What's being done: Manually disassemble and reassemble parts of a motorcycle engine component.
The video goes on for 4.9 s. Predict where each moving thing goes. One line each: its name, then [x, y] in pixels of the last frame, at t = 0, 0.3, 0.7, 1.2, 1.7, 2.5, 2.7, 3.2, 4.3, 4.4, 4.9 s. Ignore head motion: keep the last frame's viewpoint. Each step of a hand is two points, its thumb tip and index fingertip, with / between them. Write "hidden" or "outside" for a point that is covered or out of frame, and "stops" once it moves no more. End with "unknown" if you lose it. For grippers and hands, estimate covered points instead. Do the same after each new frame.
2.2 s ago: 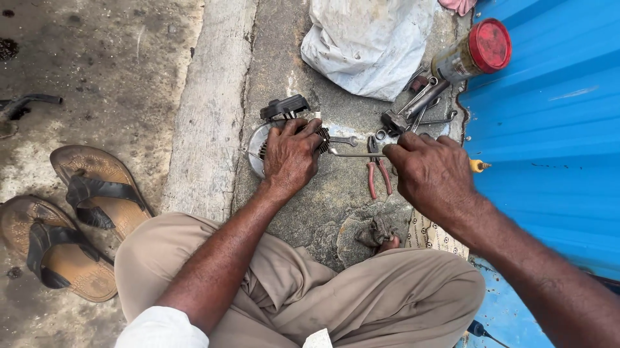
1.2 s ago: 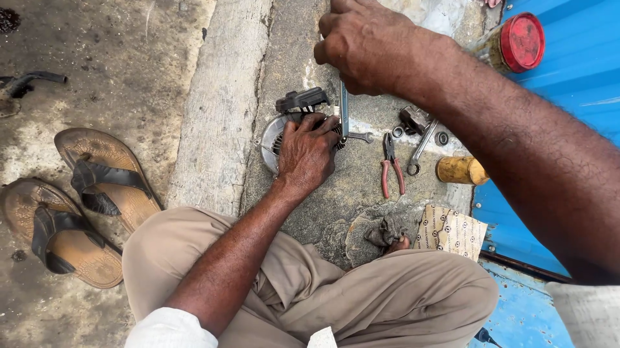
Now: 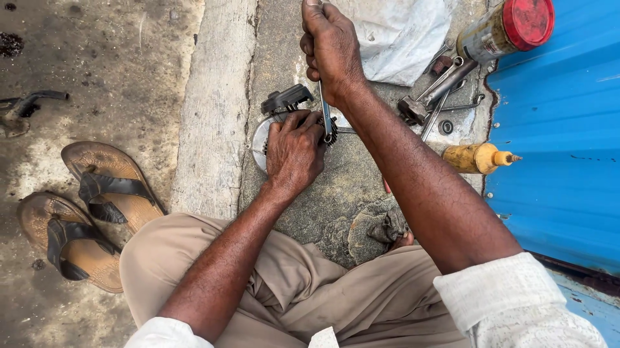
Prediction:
small finned engine assembly: [292, 131] [294, 133] [295, 128] [309, 125] [306, 126] [307, 126] [307, 125] [312, 126] [303, 132] stops
long steel ring wrench: [322, 87] [331, 127] hidden hidden hidden hidden [338, 112] [350, 129] hidden hidden hidden
left hand: [322, 146]/[322, 133] [308, 147]/[319, 119] [315, 140]/[313, 134] [323, 124]/[292, 116] [330, 129]/[292, 117] [319, 132]/[294, 117] [327, 124]/[293, 119] [327, 118]/[292, 120] [308, 104]/[281, 120] stops
right hand: outside/[309, 30] [306, 22]/[305, 50] [314, 29]/[309, 59] [322, 32]/[316, 63] [330, 37]/[321, 64] [326, 62]/[315, 77] [341, 41]/[329, 61] [376, 40]/[349, 66] [353, 146]/[351, 158] [336, 154]/[337, 159] [326, 165]/[327, 159]

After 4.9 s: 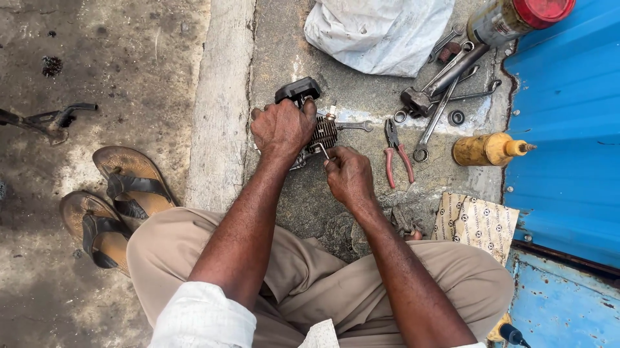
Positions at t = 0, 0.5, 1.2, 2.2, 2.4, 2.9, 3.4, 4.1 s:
L-shaped hex key: [324, 151] [340, 151] [329, 143] [326, 141] [326, 142] [326, 138] [327, 139] [321, 141]
left hand: [311, 104]/[287, 121] [312, 106]/[290, 130] [288, 126]/[286, 132] [289, 124]/[286, 129] [288, 124]/[286, 130] [286, 121]/[284, 129] [293, 126]/[285, 121] [302, 162]/[290, 109]
right hand: [332, 162]/[333, 157] [353, 141]/[352, 134] [340, 134]/[346, 136] [340, 134]/[343, 132] [341, 136]/[343, 132] [346, 134]/[343, 135] [341, 138]/[344, 135] [336, 132]/[339, 122]

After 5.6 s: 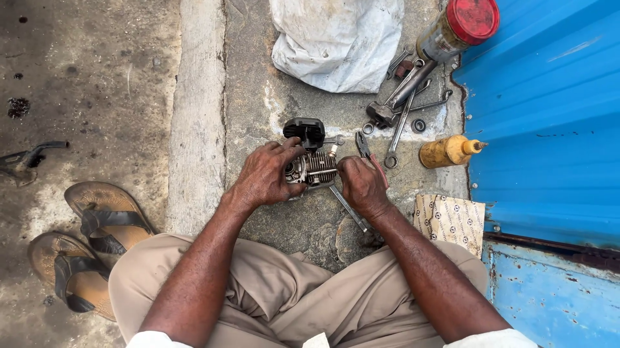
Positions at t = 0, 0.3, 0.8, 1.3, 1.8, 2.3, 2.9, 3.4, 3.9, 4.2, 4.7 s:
L-shaped hex key: [324, 171] [322, 172] [325, 178] [326, 177] [330, 176] hidden hidden [339, 174] stops
left hand: [300, 190]/[300, 148] [305, 192]/[302, 152] [294, 198]/[277, 151] [298, 199]/[283, 151] [301, 195]/[283, 148] [337, 181]/[335, 176] [331, 174]/[331, 166] stops
right hand: [341, 169]/[342, 168] [341, 172]/[341, 167] [340, 177]/[342, 174] [343, 183]/[341, 173] [345, 177]/[346, 178] [345, 177]/[343, 171] [346, 171]/[343, 167] [348, 174]/[344, 172] [342, 178]/[340, 172] stops

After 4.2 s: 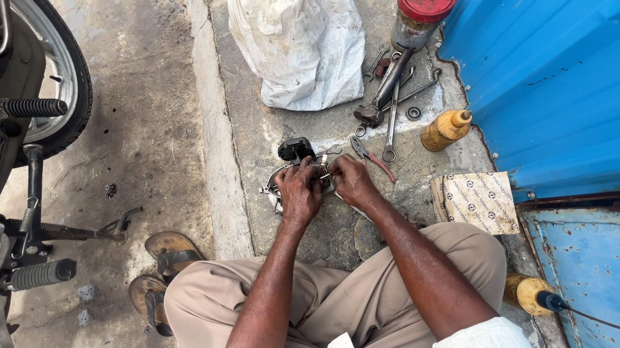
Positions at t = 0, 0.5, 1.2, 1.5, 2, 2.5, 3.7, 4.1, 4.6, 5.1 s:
small finned engine assembly: [298, 179] [299, 179] [302, 179] [305, 176] [299, 168] [292, 162] [283, 182] stops
left hand: [316, 181]/[318, 171] [317, 183]/[320, 172] [317, 184]/[321, 173] [317, 183]/[325, 170] [313, 174]/[318, 160] [318, 159]/[311, 160] [304, 189]/[308, 173] stops
right hand: [337, 176]/[334, 169] [333, 176]/[332, 174] [337, 179]/[335, 174] [335, 171]/[336, 178] [334, 160]/[330, 157] [326, 148]/[322, 140] [333, 182]/[330, 178] [330, 185]/[333, 185] [326, 176]/[329, 182] [328, 166]/[330, 182]

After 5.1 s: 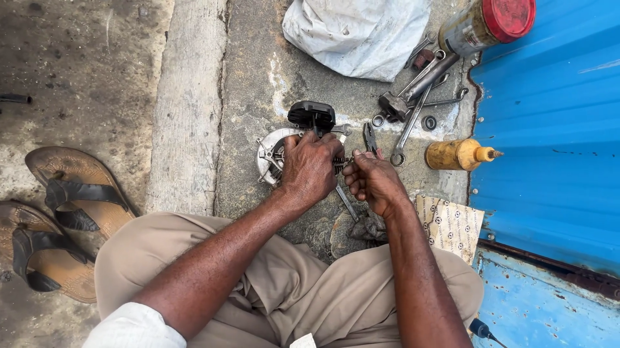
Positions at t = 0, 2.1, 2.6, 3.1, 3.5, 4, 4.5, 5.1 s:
small finned engine assembly: [304, 154] [304, 162] [304, 162] [304, 162] [316, 156] stops
L-shaped hex key: [344, 160] hidden hidden [326, 163] [338, 169] [341, 168] [343, 169] [346, 169]

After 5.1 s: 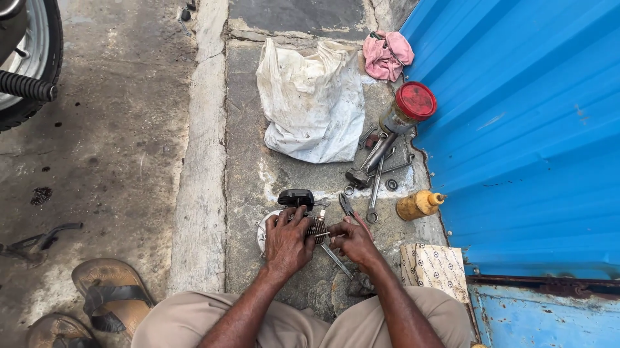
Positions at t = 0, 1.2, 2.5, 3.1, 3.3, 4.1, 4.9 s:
left hand: [307, 241]/[309, 223] [308, 240]/[307, 222] [307, 241]/[309, 225] [306, 241]/[307, 224] [305, 243]/[307, 226] [292, 258]/[307, 224] [294, 255]/[303, 222]

